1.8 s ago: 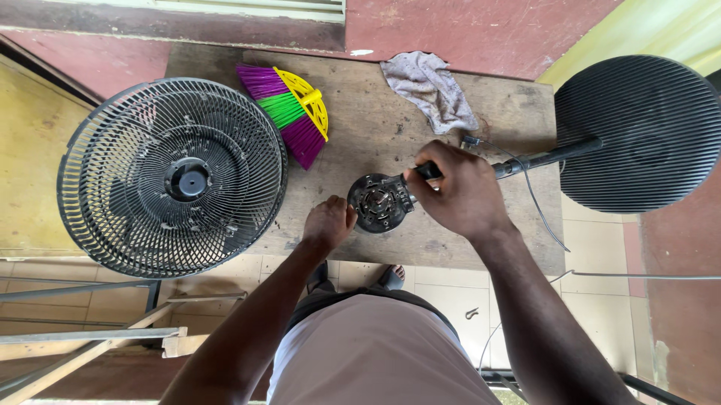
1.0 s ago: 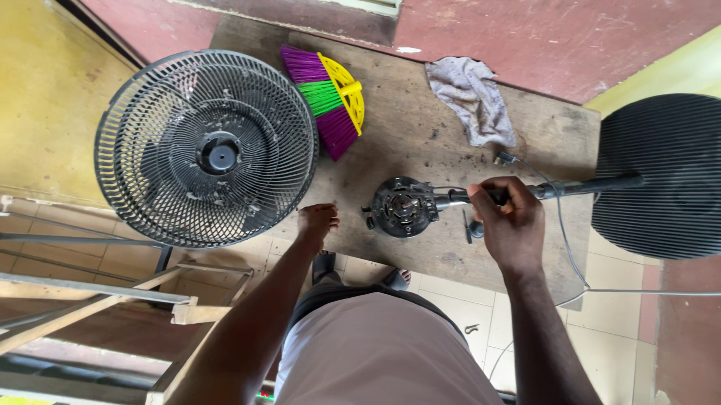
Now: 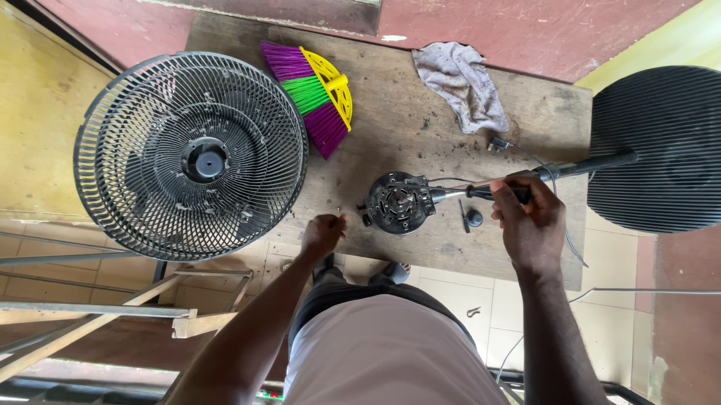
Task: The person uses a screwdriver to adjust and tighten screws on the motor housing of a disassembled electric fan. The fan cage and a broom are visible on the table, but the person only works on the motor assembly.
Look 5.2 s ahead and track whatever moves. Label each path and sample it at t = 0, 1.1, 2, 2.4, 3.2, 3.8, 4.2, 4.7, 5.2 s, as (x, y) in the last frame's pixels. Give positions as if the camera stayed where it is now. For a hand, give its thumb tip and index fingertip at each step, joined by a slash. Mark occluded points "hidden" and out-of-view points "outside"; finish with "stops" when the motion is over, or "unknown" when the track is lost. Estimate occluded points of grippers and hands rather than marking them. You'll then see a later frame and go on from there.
black-handled screwdriver: (479, 192) (505, 210) (508, 207) (516, 193) (509, 175) (491, 175) (489, 172) (478, 171) (476, 168)
left hand: (346, 217)/(342, 230) (391, 223)/(367, 210) (360, 191)/(363, 197) (376, 202)/(370, 198) (417, 181)/(415, 176) (416, 187)/(418, 182) stops
right hand: (496, 185)/(497, 188) (514, 193)/(523, 207) (527, 191)/(529, 204) (532, 184)/(539, 189) (513, 164)/(525, 165) (496, 162)/(511, 174) (495, 156)/(512, 176) (472, 158)/(489, 176) (470, 153)/(485, 167)

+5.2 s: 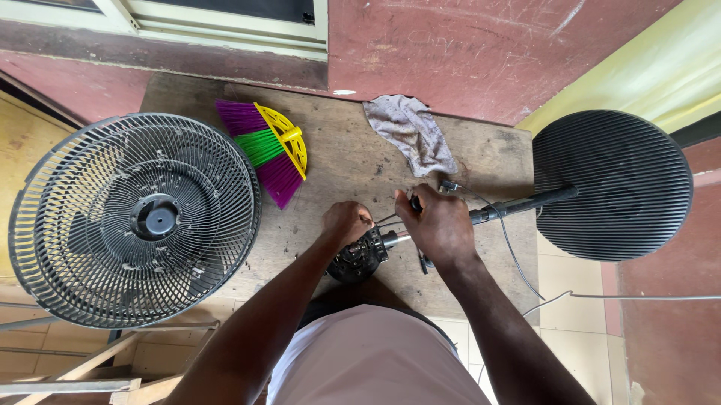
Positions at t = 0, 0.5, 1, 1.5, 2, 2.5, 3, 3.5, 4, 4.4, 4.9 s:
right hand: (399, 195)/(416, 207) (412, 187)/(430, 188) (404, 210)/(413, 213) (407, 195)/(415, 196) (400, 195)/(402, 199) (399, 198)/(404, 199) (401, 204)/(419, 200) (411, 198)/(419, 203) (404, 198)/(406, 192) (406, 204)/(399, 203) (402, 203)/(403, 200)

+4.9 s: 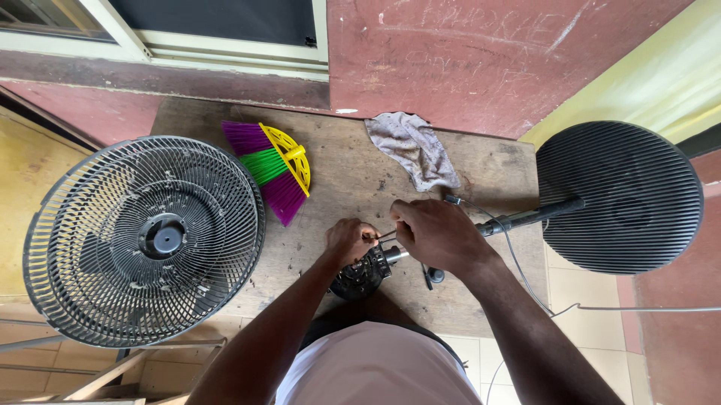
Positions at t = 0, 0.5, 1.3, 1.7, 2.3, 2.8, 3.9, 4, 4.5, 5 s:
black-handled screwdriver: (400, 230) (406, 230) (395, 234) (412, 223) (416, 228) (417, 228) (411, 225) (411, 226) (409, 231) (406, 229)
right hand: (398, 223)/(399, 219) (397, 228)/(404, 206) (394, 224)/(390, 212) (414, 226)/(418, 221) (420, 237)/(422, 227) (419, 233)/(425, 226) (408, 227)/(414, 219) (406, 218)/(419, 212) (412, 221)/(423, 221) (406, 222)/(410, 219)

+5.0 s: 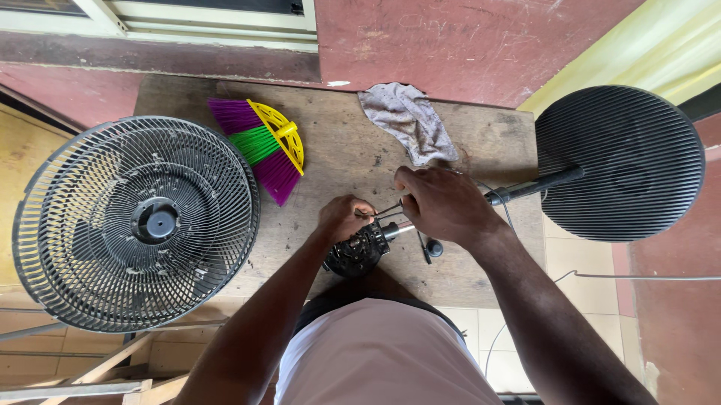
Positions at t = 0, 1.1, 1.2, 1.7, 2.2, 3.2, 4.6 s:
black-handled screwdriver: (404, 202) (401, 201) (401, 200) (421, 195) (426, 201) (496, 219) (461, 217)
black fan motor on its stand: (354, 246) (356, 247) (356, 247) (357, 246) (354, 248) (352, 233) (358, 211)
left hand: (372, 222)/(373, 214) (374, 220)/(374, 214) (374, 220)/(374, 213) (374, 221)/(374, 218) (374, 216)/(367, 215) (432, 238)/(434, 236) (366, 208)/(361, 204)
right hand: (404, 195)/(409, 192) (395, 196)/(411, 189) (400, 198)/(410, 190) (427, 193)/(433, 189) (434, 195)/(438, 190) (517, 221)/(508, 226) (467, 210)/(471, 212)

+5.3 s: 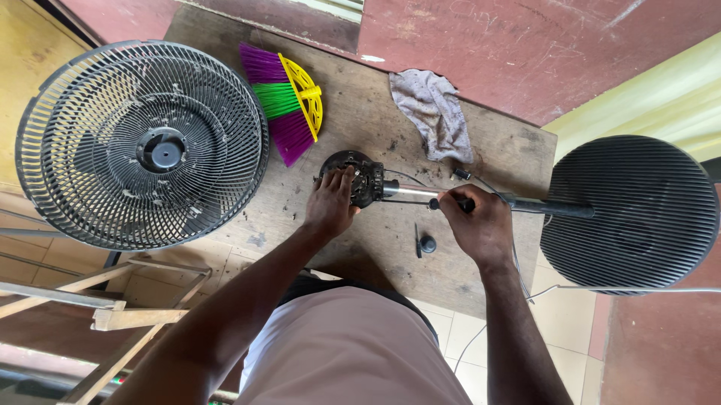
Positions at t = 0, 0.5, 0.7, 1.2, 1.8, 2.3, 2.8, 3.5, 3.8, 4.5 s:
black-handled screwdriver: (436, 204) (423, 198) (416, 190) (418, 190) (418, 187) (404, 191) (405, 190) (413, 190) (405, 188) (419, 188)
right hand: (442, 197)/(447, 203) (434, 180)/(441, 206) (425, 169)/(436, 190) (431, 166)/(438, 194) (432, 161)/(432, 188) (404, 176)/(434, 187) (400, 193)/(416, 199) (413, 170)/(434, 184) (394, 176)/(413, 187) (416, 191)/(425, 191)

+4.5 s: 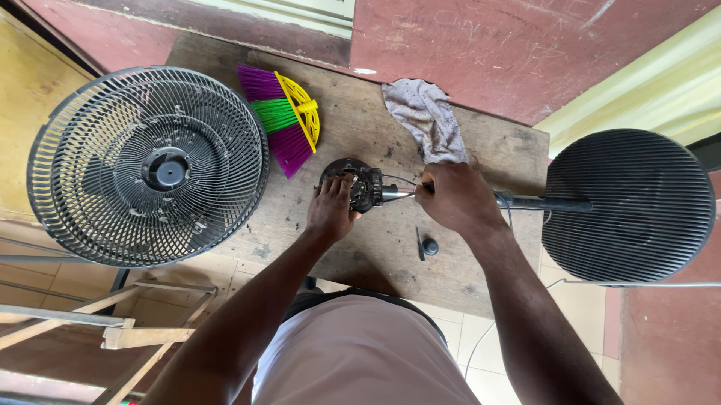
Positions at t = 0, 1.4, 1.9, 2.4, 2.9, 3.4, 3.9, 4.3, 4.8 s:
black-handled screwdriver: (421, 189) (416, 195) (409, 192) stops
left hand: (358, 215)/(348, 172) (358, 216)/(348, 174) (358, 216)/(348, 173) (360, 213)/(350, 170) (389, 210)/(389, 190) (388, 202)/(389, 196) stops
right hand: (418, 193)/(427, 192) (418, 186)/(438, 190) (409, 180)/(415, 187) (421, 194)/(408, 192) (403, 187)/(414, 193) (397, 184)/(422, 185) (408, 186)/(402, 173) (399, 185)/(408, 188) (399, 188)/(418, 191)

